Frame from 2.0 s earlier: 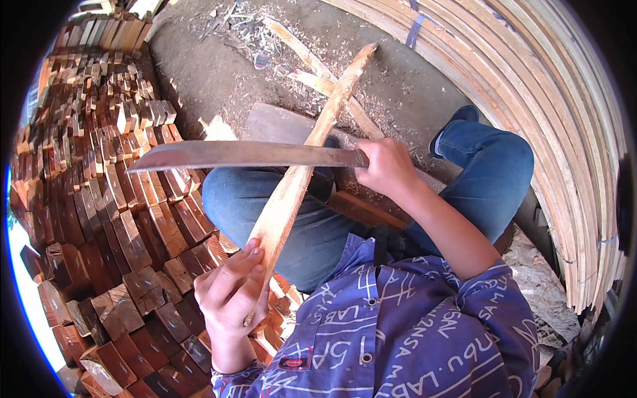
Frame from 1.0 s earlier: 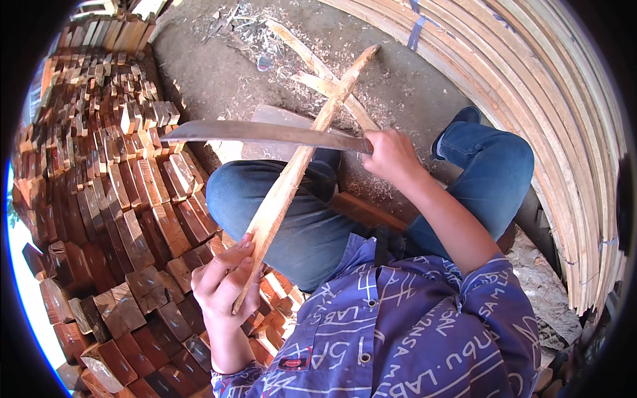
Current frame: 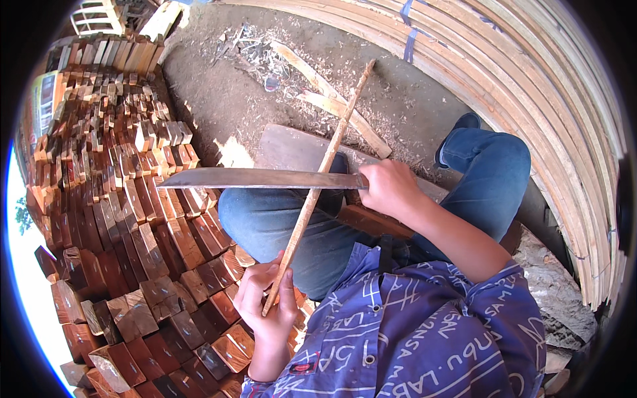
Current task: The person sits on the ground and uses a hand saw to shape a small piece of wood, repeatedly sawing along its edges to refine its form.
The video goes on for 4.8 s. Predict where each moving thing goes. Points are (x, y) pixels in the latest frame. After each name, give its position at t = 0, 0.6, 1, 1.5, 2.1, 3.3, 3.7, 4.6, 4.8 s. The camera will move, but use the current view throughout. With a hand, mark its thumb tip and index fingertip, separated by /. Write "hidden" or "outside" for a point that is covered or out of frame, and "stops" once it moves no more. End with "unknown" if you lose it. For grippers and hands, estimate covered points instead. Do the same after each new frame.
long machete with wooden handle: (284, 180) (295, 153) (289, 167) (307, 150) (336, 121) (286, 156) (319, 151) (323, 149) (291, 166)
paddle-shaped wooden piece: (322, 175) (316, 178) (320, 177) (312, 174) (309, 174) (308, 176) (332, 182) (320, 182) (331, 178)
left hand: (286, 270)/(279, 274) (275, 271)/(269, 272) (287, 269)/(281, 272) (274, 264)/(267, 268) (273, 256)/(266, 259) (217, 271)/(239, 249) (304, 301)/(276, 251) (268, 274)/(234, 255) (280, 277)/(250, 255)
right hand: (369, 182)/(373, 177) (364, 176)/(368, 170) (371, 173)/(374, 167) (376, 168)/(382, 163) (394, 152)/(399, 147) (346, 210)/(365, 208) (361, 211)/(377, 211) (368, 190)/(376, 188) (353, 200)/(364, 199)

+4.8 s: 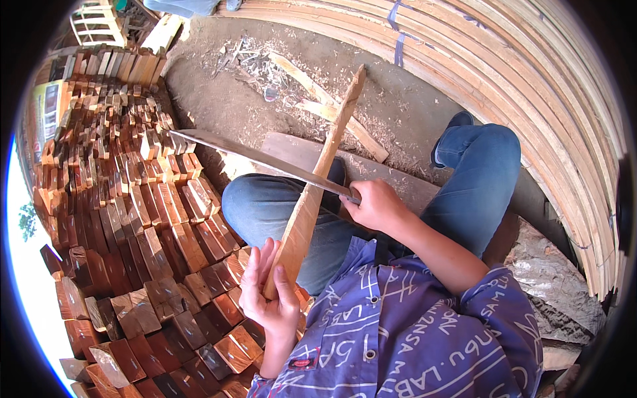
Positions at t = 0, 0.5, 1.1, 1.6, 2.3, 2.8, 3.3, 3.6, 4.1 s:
long machete with wooden handle: (287, 168) (270, 179) (278, 166) (286, 158) (308, 129) (312, 123) (272, 165) (320, 116) (295, 127)
paddle-shaped wooden piece: (320, 173) (321, 169) (313, 168) (309, 164) (298, 160) (298, 164) (306, 164) (305, 157) (297, 157)
left hand: (275, 267)/(247, 246) (288, 255)/(251, 238) (265, 252)/(256, 245) (258, 252)/(253, 248) (248, 242)/(242, 241) (254, 247)/(249, 245) (272, 246)/(263, 240) (270, 244)/(262, 242) (256, 240)/(249, 238)
right hand: (347, 198)/(358, 197) (339, 199)/(349, 198) (346, 184)/(353, 180) (351, 178)/(356, 172) (361, 161)/(367, 159) (364, 156)/(369, 153) (351, 177)/(357, 173) (364, 160)/(372, 163) (350, 162)/(356, 160)

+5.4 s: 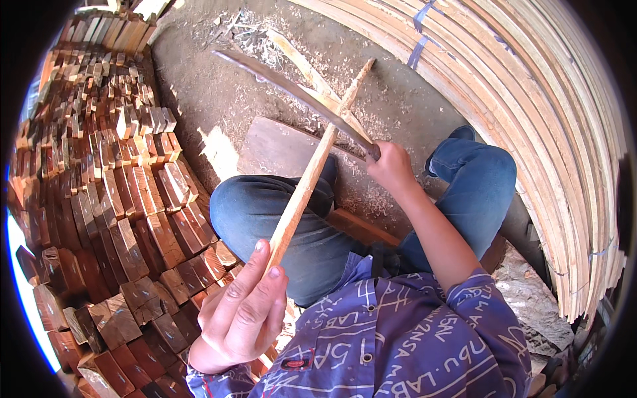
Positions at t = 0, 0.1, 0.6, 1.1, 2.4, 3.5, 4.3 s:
long machete with wooden handle: (313, 102) (323, 99) (342, 102) (257, 167) (282, 132) (286, 160) (307, 128)
paddle-shaped wooden piece: (313, 173) (307, 171) (318, 163) (301, 168) (327, 158) (317, 160) (305, 156)
left hand: (282, 280)/(273, 264) (277, 276)/(260, 257) (301, 301)/(311, 303) (273, 284)/(274, 284) (282, 291)/(288, 289) (274, 290)/(276, 289) (252, 274)/(253, 273)
right hand: (366, 159)/(371, 157) (368, 152)/(375, 154) (373, 164)/(384, 168) (343, 183)/(349, 176) (352, 183)/(359, 180) (367, 185)/(372, 178) (363, 178)/(369, 173)

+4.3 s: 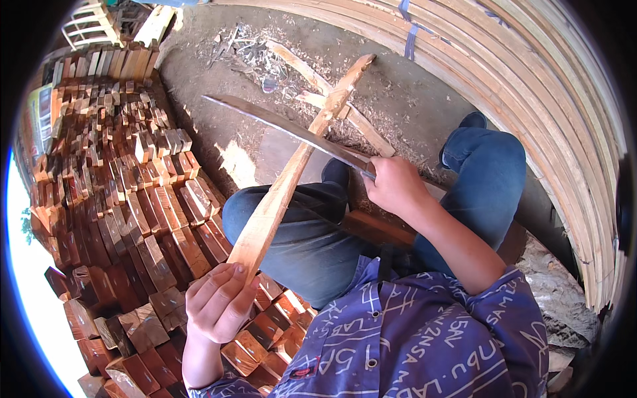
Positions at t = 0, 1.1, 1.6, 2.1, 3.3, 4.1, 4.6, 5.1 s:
long machete with wooden handle: (307, 136) (322, 138) (352, 91) (320, 123) (294, 162) (291, 147) (298, 154) (281, 171)
paddle-shaped wooden piece: (295, 169) (306, 169) (301, 170) (300, 165) (334, 181) (320, 177) (314, 178) (306, 184)
left hand: (254, 281)/(252, 280) (266, 287)/(267, 286) (262, 280)/(260, 282) (246, 266)/(235, 275) (299, 292)/(300, 297) (280, 284)/(274, 294) (279, 287)/(273, 293) (268, 282)/(263, 288)
right hand: (367, 180)/(373, 174) (388, 174)/(392, 167) (402, 143)/(410, 143) (362, 175)/(379, 176) (373, 198)/(379, 191) (375, 175)/(378, 168) (380, 177)/(384, 170) (362, 195)/(370, 188)

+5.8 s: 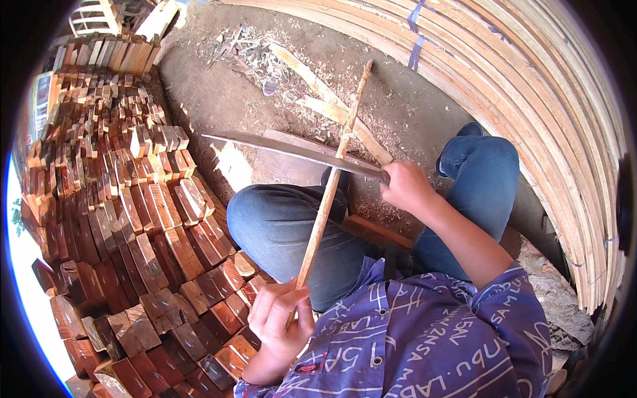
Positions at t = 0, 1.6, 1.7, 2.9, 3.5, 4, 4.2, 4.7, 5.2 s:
long machete with wooden handle: (313, 155) (298, 171) (297, 182) (285, 171) (308, 133) (330, 114) (299, 154) (281, 160) (284, 177)
paddle-shaped wooden piece: (330, 187) (319, 189) (318, 192) (324, 177) (321, 177) (316, 173) (314, 170) (307, 172) (308, 183)
left hand: (306, 289)/(305, 292) (289, 293)/(286, 291) (291, 293)/(289, 291) (314, 295)/(324, 287) (306, 295)/(317, 287) (295, 291)/(305, 280) (292, 283)/(302, 273) (275, 276)/(277, 266) (262, 274)/(260, 276)
right hand: (380, 188)/(383, 183) (381, 191)/(383, 186) (386, 183)/(388, 179) (376, 184)/(381, 180) (379, 166)/(382, 162) (388, 157)/(394, 155) (383, 183)/(388, 178) (364, 182)/(373, 179) (367, 188)/(371, 183)

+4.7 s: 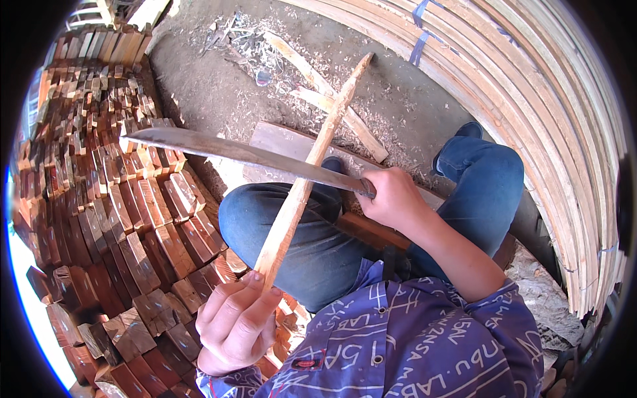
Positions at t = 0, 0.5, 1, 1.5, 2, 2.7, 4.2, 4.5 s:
long machete with wooden handle: (274, 160) (278, 178) (306, 127) (313, 127) (317, 125) (324, 127) (410, 145) (426, 165)
paddle-shaped wooden piece: (304, 182) (304, 191) (322, 183) (321, 183) (331, 188) (314, 191) (323, 258) (320, 296)
left hand: (270, 292)/(273, 286) (256, 289)/(254, 293) (277, 299)/(276, 303) (271, 293)/(270, 296) (292, 299)/(295, 299) (279, 294)/(278, 293) (308, 315)/(314, 316) (316, 322)/(294, 328)
right hand: (362, 185)/(371, 182) (364, 191)/(369, 185) (377, 166)/(382, 163) (382, 160)/(385, 156) (391, 158)/(393, 153) (395, 163)/(397, 157) (404, 198)/(415, 207) (414, 214)/(422, 220)

